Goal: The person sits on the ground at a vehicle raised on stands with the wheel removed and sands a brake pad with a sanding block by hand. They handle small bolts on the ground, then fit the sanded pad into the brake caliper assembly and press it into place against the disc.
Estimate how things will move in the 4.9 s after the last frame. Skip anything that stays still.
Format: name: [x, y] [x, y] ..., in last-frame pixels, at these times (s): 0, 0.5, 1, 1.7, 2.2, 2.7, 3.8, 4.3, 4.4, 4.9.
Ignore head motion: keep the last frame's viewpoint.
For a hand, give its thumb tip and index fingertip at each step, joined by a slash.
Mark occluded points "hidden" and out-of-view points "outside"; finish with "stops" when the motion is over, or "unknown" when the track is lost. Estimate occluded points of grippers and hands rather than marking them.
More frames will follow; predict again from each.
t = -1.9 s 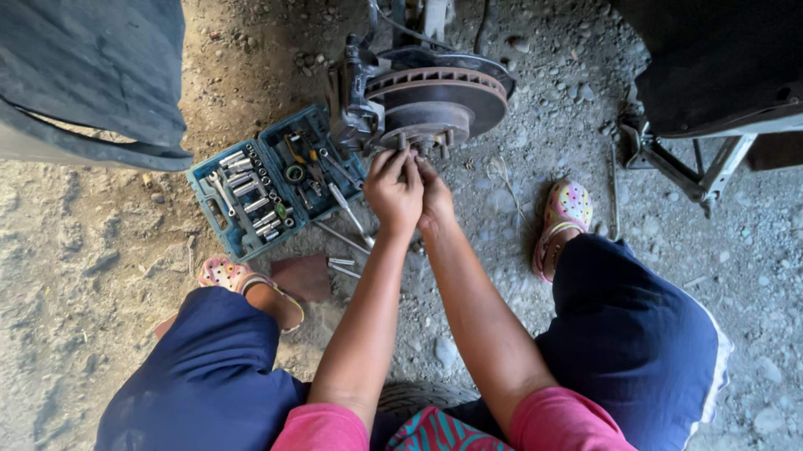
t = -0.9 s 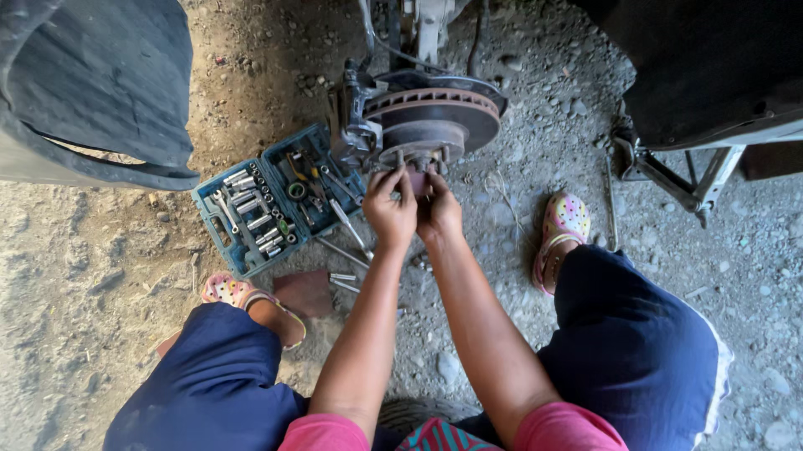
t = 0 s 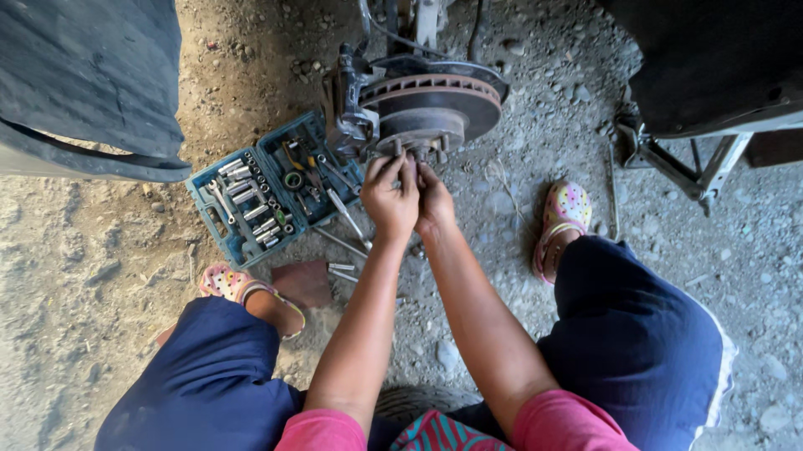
small reddish-brown sandpaper piece: [413, 170] [414, 171] [417, 171] [414, 167] [423, 167] [427, 170] stops
left hand: [405, 161]/[403, 155] [400, 160]/[400, 153] [402, 160]/[402, 153] [406, 161]/[403, 152] [407, 158]/[402, 150] [416, 165]/[422, 153] [424, 149]/[442, 131] [423, 149]/[441, 137] [417, 149]/[432, 140] [432, 143]/[453, 138]
right hand: [425, 147]/[409, 143] [422, 155]/[402, 150] [429, 148]/[407, 145] [421, 150]/[403, 144] [432, 161]/[417, 152] [442, 163]/[445, 149] [443, 166]/[444, 151] [443, 166]/[444, 150] [442, 162]/[444, 148] [440, 165]/[436, 144]

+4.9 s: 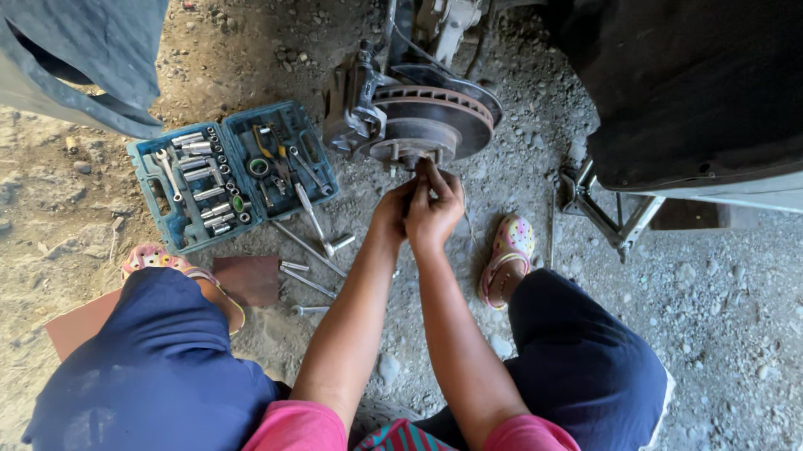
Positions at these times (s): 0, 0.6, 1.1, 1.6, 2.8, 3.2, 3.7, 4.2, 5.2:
left hand: [423, 156]/[443, 155] [424, 151]/[443, 147] [419, 160]/[442, 152] [414, 163]/[428, 156] [397, 161]/[410, 150] [409, 156]/[419, 150] [405, 162]/[416, 152] [421, 156]/[438, 147] [400, 173]/[402, 171]
right hand: [427, 178]/[427, 157] [430, 177]/[435, 168] [430, 177]/[434, 166] [425, 180]/[427, 167] [421, 175]/[426, 164] [428, 175]/[433, 170] [428, 176]/[433, 168] [430, 175]/[433, 164] [436, 177]/[429, 181]

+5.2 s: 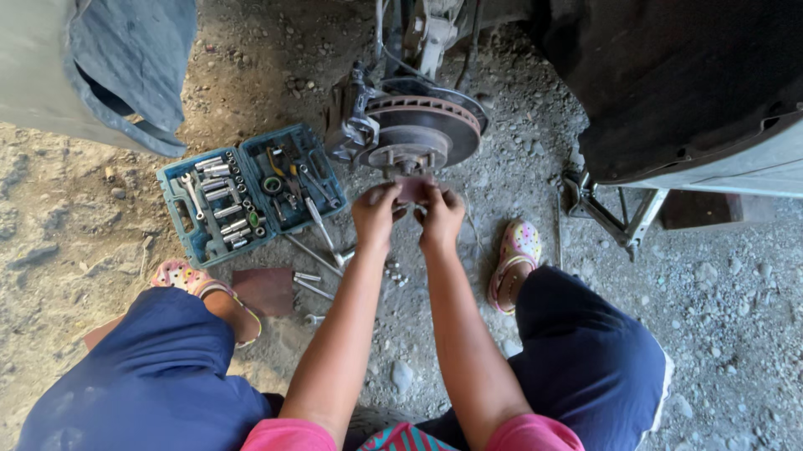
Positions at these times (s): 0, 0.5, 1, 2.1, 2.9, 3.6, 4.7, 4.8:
small reddish-brown sandpaper piece: [413, 189] [410, 173] [414, 174] [414, 177] [420, 178] [425, 180] [412, 185] [410, 179]
left hand: [398, 179]/[400, 178] [395, 166]/[399, 168] [409, 160]/[410, 167] [405, 158]/[408, 164] [410, 159]/[414, 168] [411, 162]/[413, 166] [399, 181]/[401, 184] [396, 181]/[395, 184]
right hand: [434, 183]/[428, 187] [433, 173]/[430, 176] [431, 174]/[420, 165] [429, 173]/[422, 176] [430, 174]/[421, 175] [437, 164]/[428, 166] [437, 183]/[425, 192] [433, 175]/[426, 186]

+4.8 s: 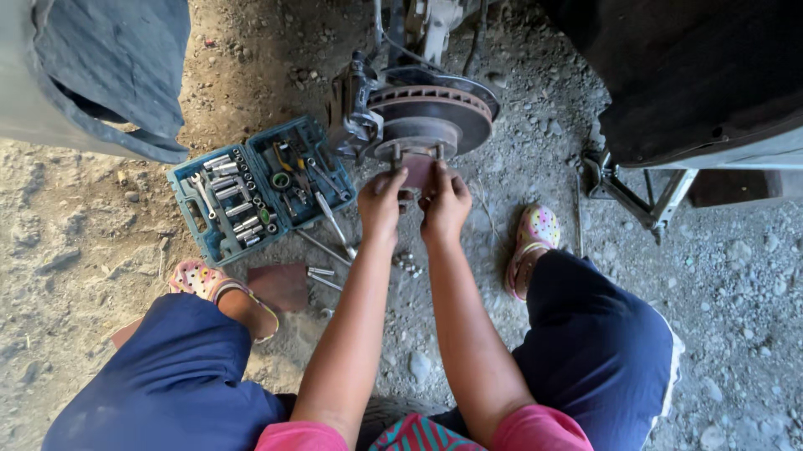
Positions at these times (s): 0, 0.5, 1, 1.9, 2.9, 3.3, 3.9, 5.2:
small reddish-brown sandpaper piece: [419, 170] [407, 197] [417, 190] [440, 147] [410, 141] [447, 140] [413, 141] [463, 148]
round metal axle nut: [405, 198] [385, 213] [396, 210] [371, 195] [372, 199] [361, 199] [375, 204] [374, 219]
left hand: [404, 173]/[404, 176] [390, 187]/[393, 190] [399, 188]/[402, 187] [389, 178]/[392, 180] [386, 182]/[392, 185] [372, 185]/[377, 190] [387, 191]/[392, 194] [385, 205]/[388, 209]
right hand: [443, 165]/[436, 177] [433, 197]/[424, 198] [438, 181]/[433, 185] [447, 143]/[464, 144] [404, 142]/[428, 134] [440, 141]/[462, 144] [406, 147]/[412, 137] [456, 144]/[476, 150]

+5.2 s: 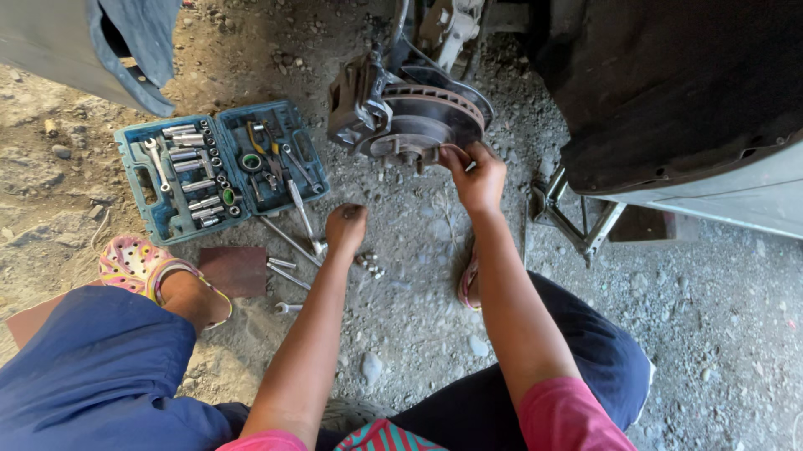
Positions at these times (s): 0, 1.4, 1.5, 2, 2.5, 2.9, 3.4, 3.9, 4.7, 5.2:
small reddish-brown sandpaper piece: [453, 155] [470, 170] [473, 162] [443, 143] [450, 143] [479, 179] [455, 154] [451, 141] [473, 163] [453, 152]
left hand: [367, 200]/[368, 204] [360, 200]/[360, 206] [363, 200]/[365, 204] [362, 201]/[364, 205] [354, 203]/[357, 208] [358, 193]/[356, 197] [376, 203]/[374, 210] [374, 201]/[374, 206] [369, 196]/[370, 198] [385, 202]/[383, 205]
right hand: [447, 151]/[464, 159] [475, 157]/[479, 156] [480, 157]/[480, 156] [440, 145]/[458, 145] [444, 144]/[454, 145] [472, 173]/[469, 172] [449, 159]/[452, 155] [438, 146]/[461, 145] [459, 165]/[474, 164] [442, 153]/[457, 152]

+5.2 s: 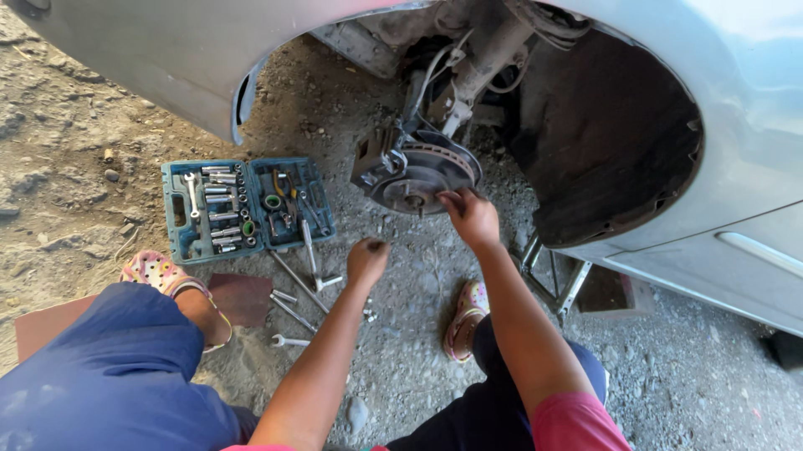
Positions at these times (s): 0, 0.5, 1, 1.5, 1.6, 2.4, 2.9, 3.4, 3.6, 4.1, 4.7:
small reddish-brown sandpaper piece: [450, 199] [450, 200] [464, 206] [447, 193] [449, 197] [457, 203] [442, 193] [452, 203] [467, 271] [547, 258] [443, 191]
round metal axle nut: [375, 247] [361, 243] [373, 244] [368, 249] [363, 248] [375, 246] [371, 251] [360, 245] [358, 244] [382, 248] [362, 246]
left hand: [391, 236]/[388, 240] [373, 228]/[371, 236] [385, 233]/[384, 238] [382, 238]/[378, 244] [377, 237]/[375, 242] [388, 237]/[388, 242] [385, 240]/[382, 246] [374, 234]/[373, 237] [377, 234]/[375, 238] [401, 235]/[396, 234] [382, 235]/[379, 241]
right hand: [442, 198]/[453, 200] [444, 193]/[443, 192] [461, 207]/[460, 202] [436, 194]/[447, 191] [439, 194]/[444, 191] [453, 205]/[453, 197] [438, 196]/[449, 193] [438, 200]/[446, 209] [454, 254]/[456, 267] [547, 239]/[532, 244] [436, 194]/[450, 188]

